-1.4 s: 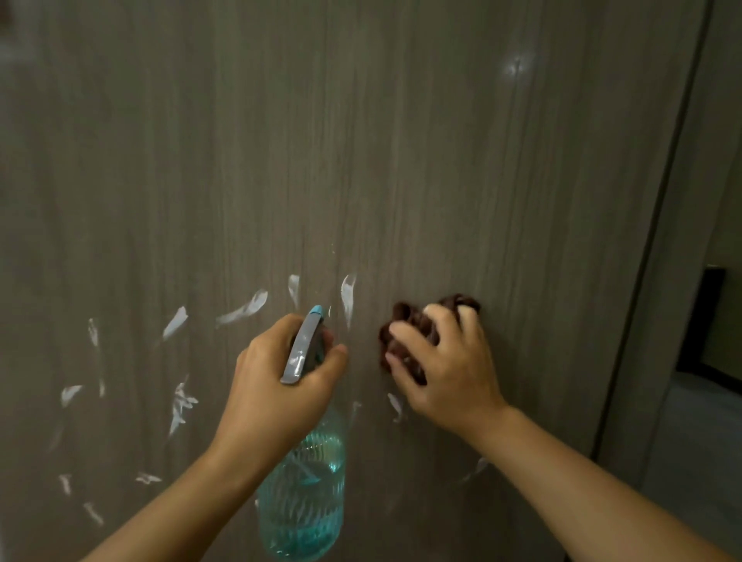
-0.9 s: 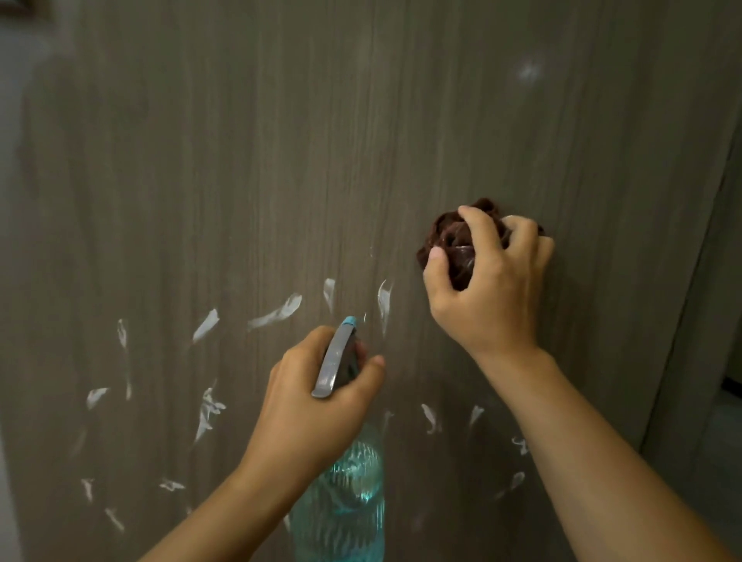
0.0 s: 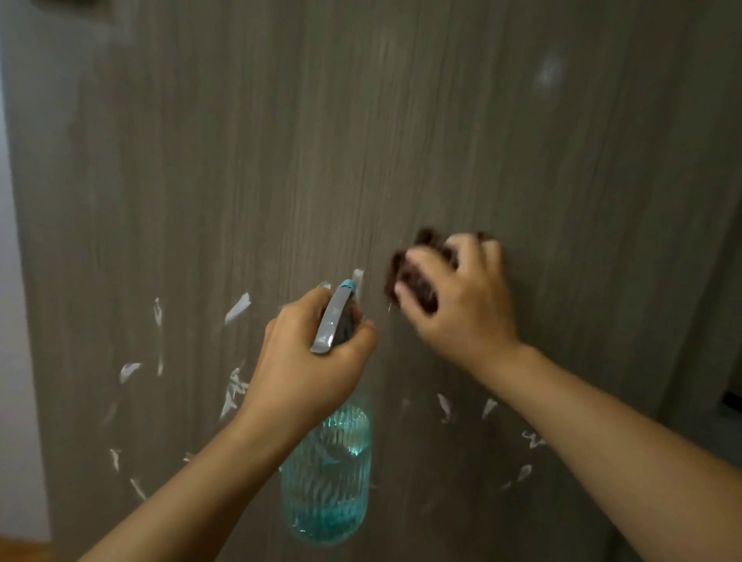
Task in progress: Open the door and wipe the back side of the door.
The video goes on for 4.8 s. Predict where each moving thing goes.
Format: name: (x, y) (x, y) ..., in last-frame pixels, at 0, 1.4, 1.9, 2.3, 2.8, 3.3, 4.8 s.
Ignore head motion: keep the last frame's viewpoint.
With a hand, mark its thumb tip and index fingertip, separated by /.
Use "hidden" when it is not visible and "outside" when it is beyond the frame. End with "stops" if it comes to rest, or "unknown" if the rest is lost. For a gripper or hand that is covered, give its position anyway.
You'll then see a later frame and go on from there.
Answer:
teal spray bottle: (329, 437) (297, 440) (239, 443) (225, 453) (207, 459) (194, 459) (172, 476)
dark brown cloth: (431, 269) (415, 191) (396, 216) (377, 230) (373, 235) (327, 304) (304, 254)
left hand: (367, 318)/(350, 333) (332, 319)/(320, 337) (280, 318)/(263, 337) (271, 332)/(258, 344) (254, 340)/(244, 352) (244, 341)/(231, 350) (220, 360)/(202, 375)
right hand: (401, 281)/(415, 255) (382, 196)/(404, 184) (365, 221)/(391, 208) (352, 244)/(372, 214) (347, 243)/(367, 229) (303, 318)/(317, 300) (276, 270)/(293, 246)

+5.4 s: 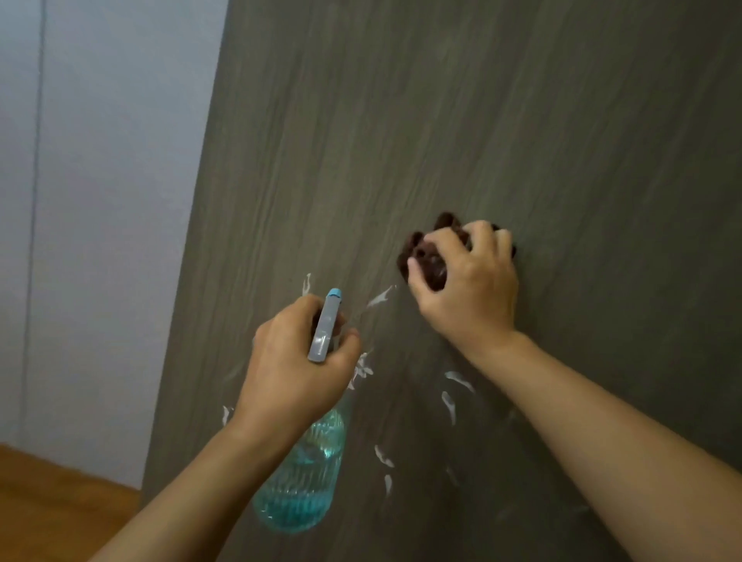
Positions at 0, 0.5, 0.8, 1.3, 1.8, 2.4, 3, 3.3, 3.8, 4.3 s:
teal spray bottle: (307, 435) (303, 438) (304, 438) (234, 451) (223, 444) (243, 444) (391, 493) (462, 491) (500, 389) (719, 32)
dark brown cloth: (444, 251) (422, 245) (410, 254) (343, 248) (318, 297) (346, 309) (497, 385) (508, 398) (542, 374) (632, 197)
left hand: (350, 326)/(336, 337) (348, 325)/(336, 333) (346, 327)/(332, 333) (276, 335)/(263, 346) (269, 328)/(252, 334) (295, 325)/(282, 331) (442, 379)/(429, 387) (508, 385)/(491, 388) (506, 323)/(510, 315) (676, 31)/(650, 34)
right hand: (417, 258)/(437, 248) (393, 252)/(417, 245) (383, 265)/(402, 249) (313, 267)/(329, 249) (289, 323)/(300, 302) (323, 338)/(331, 312) (496, 389)/(505, 358) (516, 400)/(523, 361) (565, 357)/(564, 323) (704, 95)/(669, 104)

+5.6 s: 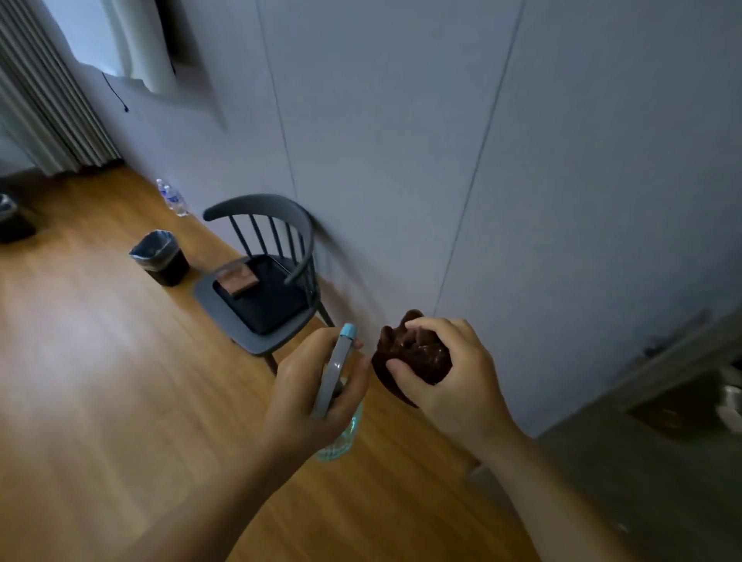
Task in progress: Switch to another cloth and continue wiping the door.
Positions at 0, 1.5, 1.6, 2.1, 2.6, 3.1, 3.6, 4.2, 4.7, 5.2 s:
teal spray bottle: (340, 408) (196, 247) (193, 247) (184, 242) (195, 237) (249, 246) (380, 332) (717, 529) outside outside
dark brown cloth: (412, 356) (264, 280) (268, 285) (274, 290) (274, 290) (274, 290) (274, 290) hidden hidden hidden
salmon-pink textured cloth: (238, 279) (238, 279) (238, 279) (231, 274) (233, 246) (301, 262) (437, 340) outside outside outside
left hand: (369, 360)/(364, 350) (205, 243)/(206, 238) (202, 242)/(204, 237) (194, 238)/(194, 232) (207, 235)/(208, 229) (264, 244)/(266, 237) (411, 333)/(415, 313) outside outside outside
right hand: (393, 364)/(407, 328) (258, 287)/(271, 282) (260, 289)/(279, 284) (227, 285)/(238, 272) (230, 260)/(239, 245) (292, 276)/(307, 261) (421, 352)/(444, 337) outside outside outside

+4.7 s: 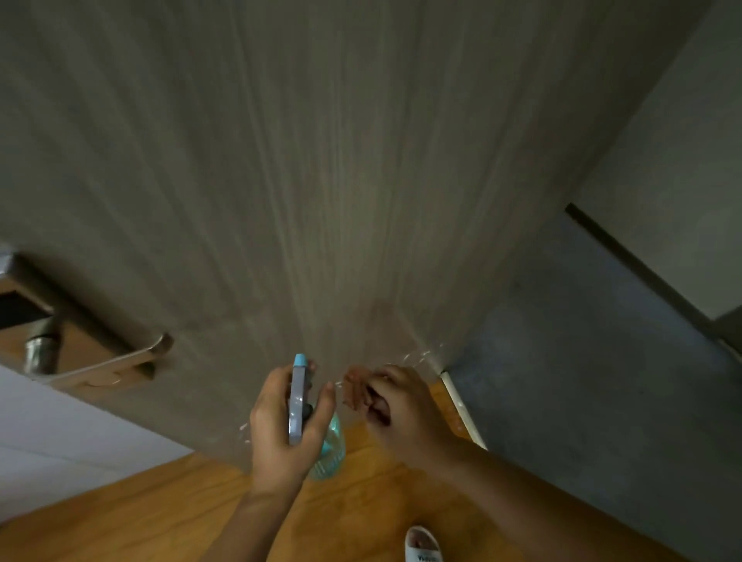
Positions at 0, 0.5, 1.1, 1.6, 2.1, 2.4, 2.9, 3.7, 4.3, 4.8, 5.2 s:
teal spray bottle: (317, 426) (384, 408) (393, 400) (364, 423) (337, 436) (321, 441) (282, 458) (250, 478) (226, 495) (249, 482) (272, 465)
salmon-pink textured cloth: (364, 392) (429, 382) (445, 333) (383, 355) (371, 347) (342, 380) (307, 401) (259, 394) (240, 399) (277, 437) (298, 413)
left hand: (329, 387)/(317, 375) (399, 380)/(388, 372) (403, 373)/(399, 372) (369, 393)/(365, 395) (340, 402)/(336, 404) (321, 408)/(317, 410) (279, 422)/(273, 425) (243, 442)/(235, 444) (218, 460)/(209, 462) (245, 446)/(236, 446) (271, 430)/(266, 433)
right hand: (367, 409)/(358, 381) (415, 384)/(415, 362) (429, 328)/(450, 307) (368, 344)/(369, 328) (366, 338)/(371, 321) (332, 362)/(331, 349) (301, 380)/(286, 374) (266, 380)/(244, 372) (253, 383)/(230, 377) (287, 396)/(264, 399) (298, 388)/(288, 379)

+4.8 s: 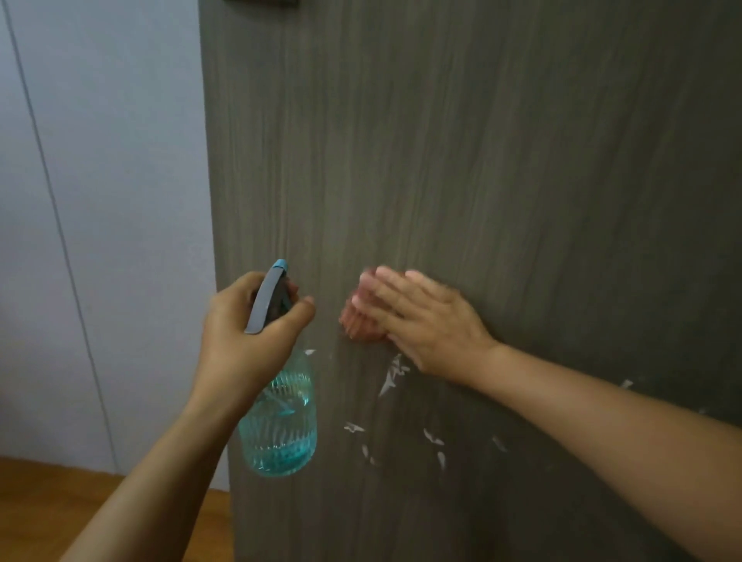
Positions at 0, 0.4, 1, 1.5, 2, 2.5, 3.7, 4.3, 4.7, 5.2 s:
teal spray bottle: (276, 388) (331, 390) (558, 464) (675, 533) (683, 518) (686, 527) (640, 493) (635, 495) (632, 496) (657, 519)
salmon-pink textured cloth: (371, 309) (423, 276) (703, 292) outside (715, 383) (719, 343) (699, 353) (691, 359) (615, 448) (671, 486)
left hand: (313, 296)/(299, 289) (364, 307)/(353, 305) (589, 391)/(579, 393) (687, 467)/(686, 473) (690, 459)/(691, 463) (695, 465)/(694, 468) (652, 429)/(652, 436) (650, 433)/(645, 435) (649, 435)/(642, 436) (673, 451)/(666, 456)
right hand: (395, 322)/(366, 287) (421, 306)/(420, 254) (702, 312)/(723, 261) outside (699, 399)/(727, 362) (699, 349)/(740, 312) (687, 364)/(729, 327) (677, 369)/(719, 331) (616, 473)/(629, 429) (659, 498)/(693, 465)

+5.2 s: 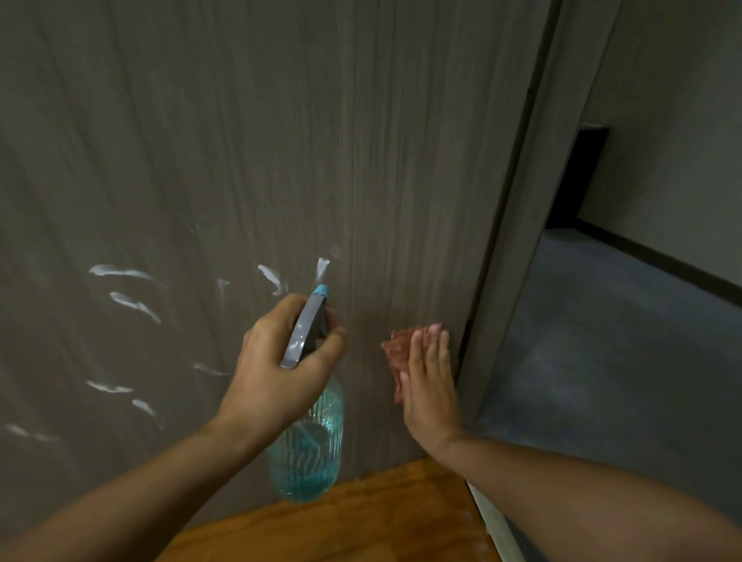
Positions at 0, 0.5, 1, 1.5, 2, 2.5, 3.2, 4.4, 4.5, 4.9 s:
teal spray bottle: (307, 409) (256, 407) (186, 385) (182, 375) (187, 382) (174, 416) (153, 393) (187, 396) (171, 394) (155, 376)
salmon-pink textured cloth: (410, 357) (388, 202) (307, 309) (314, 252) (326, 149) (266, 209) (244, 196) (287, 152) (272, 240) (277, 157)
left hand: (339, 327)/(329, 335) (302, 310)/(283, 325) (238, 267)/(222, 286) (223, 258)/(207, 273) (226, 266)/(216, 280) (221, 316)/(203, 329) (194, 284)/(177, 300) (216, 297)/(203, 312) (203, 291)/(188, 308) (179, 270)/(169, 282)
right hand: (404, 371)/(426, 331) (377, 219)/(392, 153) (308, 337)/(297, 285) (308, 276)/(323, 216) (314, 166)/(352, 95) (264, 230)/(270, 162) (246, 216)/(253, 144) (270, 200)/(286, 129) (274, 284)/(269, 224) (278, 199)/(285, 121)

